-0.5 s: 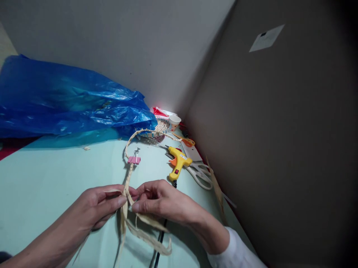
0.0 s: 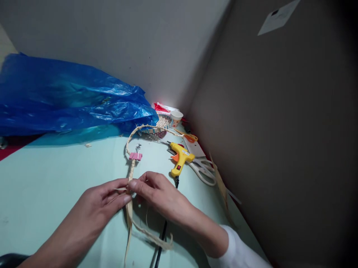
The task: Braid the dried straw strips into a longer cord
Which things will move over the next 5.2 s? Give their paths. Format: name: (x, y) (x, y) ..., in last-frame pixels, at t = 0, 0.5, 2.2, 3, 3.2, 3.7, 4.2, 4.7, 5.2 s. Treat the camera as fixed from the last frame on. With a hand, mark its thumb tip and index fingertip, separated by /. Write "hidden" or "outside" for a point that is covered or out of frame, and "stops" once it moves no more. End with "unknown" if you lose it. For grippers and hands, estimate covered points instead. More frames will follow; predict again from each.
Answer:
right hand: (122, 184)/(137, 196) (110, 205)/(134, 199) unknown

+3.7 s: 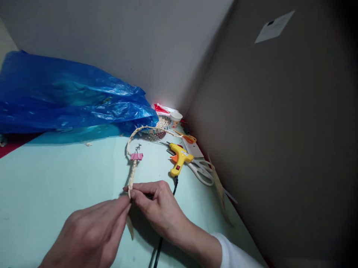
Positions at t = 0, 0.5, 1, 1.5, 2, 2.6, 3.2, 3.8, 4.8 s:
dried straw strip: (218, 186) (218, 186) (218, 186) (218, 186) (218, 186) (219, 179) (217, 166) (146, 190) (159, 232)
left hand: (123, 211)/(132, 214) (128, 186)/(128, 189) (142, 188)/(138, 195) (142, 195)/(137, 201) (135, 193)/(133, 199) unknown
right hand: (130, 194)/(139, 212) (124, 195)/(130, 215) (142, 206)/(134, 217) (131, 219)/(128, 224) (139, 211)/(140, 204) (216, 170)/(211, 171) (223, 171)/(214, 168) (155, 158)/(159, 164) (138, 195)/(145, 202)

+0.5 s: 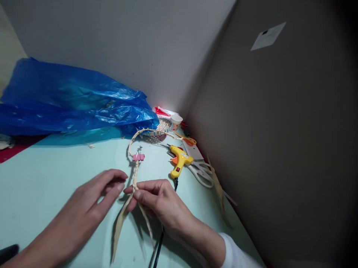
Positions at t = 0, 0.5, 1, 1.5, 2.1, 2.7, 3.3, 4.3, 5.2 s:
dried straw strip: (218, 188) (218, 188) (218, 188) (218, 188) (218, 180) (216, 168) (147, 190) (159, 231) (166, 179)
left hand: (129, 187)/(129, 190) (142, 189)/(138, 196) (142, 195)/(138, 202) (136, 194)/(134, 200) unknown
right hand: (126, 195)/(131, 214) (142, 207)/(135, 217) (131, 219)/(129, 224) (140, 212)/(141, 205) (215, 172)/(211, 173) (222, 173)/(213, 170) (156, 159)/(159, 166) (139, 196)/(145, 202) (176, 153)/(182, 149)

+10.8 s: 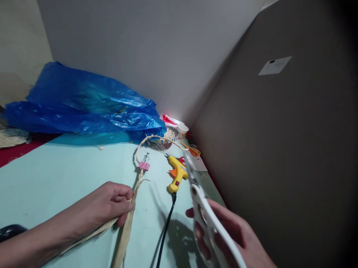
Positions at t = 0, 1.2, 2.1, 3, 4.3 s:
dried straw strip: (125, 234) (121, 233) (121, 235) (125, 228) (139, 240)
large white scissors: (202, 205) (169, 206) (205, 196) (205, 180) (208, 184)
left hand: (137, 204)/(122, 214) (137, 204)/(132, 211) (135, 208)/(119, 215) (135, 207)/(121, 214) (146, 209)/(136, 216)
right hand: (201, 227)/(190, 207) (164, 238)/(166, 209) (198, 204)/(197, 197) (212, 186)/(207, 181) (139, 197)/(145, 198)

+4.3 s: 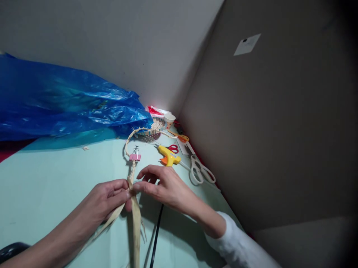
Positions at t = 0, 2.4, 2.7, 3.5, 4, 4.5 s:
dried straw strip: (136, 222) (151, 232) (150, 234) (153, 238) hidden hidden
right hand: (131, 187)/(137, 186) (133, 201)/(138, 203) (132, 201)/(132, 202) (131, 202)/(133, 211) (133, 203)/(135, 213) (132, 208)/(140, 214)

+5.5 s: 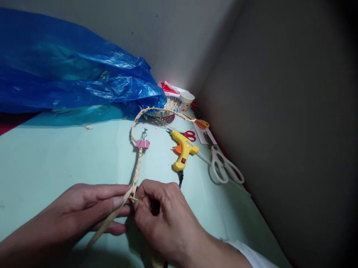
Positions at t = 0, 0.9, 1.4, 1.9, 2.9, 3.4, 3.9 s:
left hand: (132, 199)/(135, 197) (133, 189)/(123, 210) (139, 200)/(132, 198) (145, 193)/(136, 197) (146, 195)/(134, 202) (141, 201)/(131, 202) (136, 191)/(125, 198)
right hand: (139, 213)/(141, 218) (133, 190)/(141, 206) (133, 186)/(138, 204) (142, 201)/(148, 205) (139, 206)/(140, 196) (135, 229)/(125, 212) (120, 200)/(133, 197)

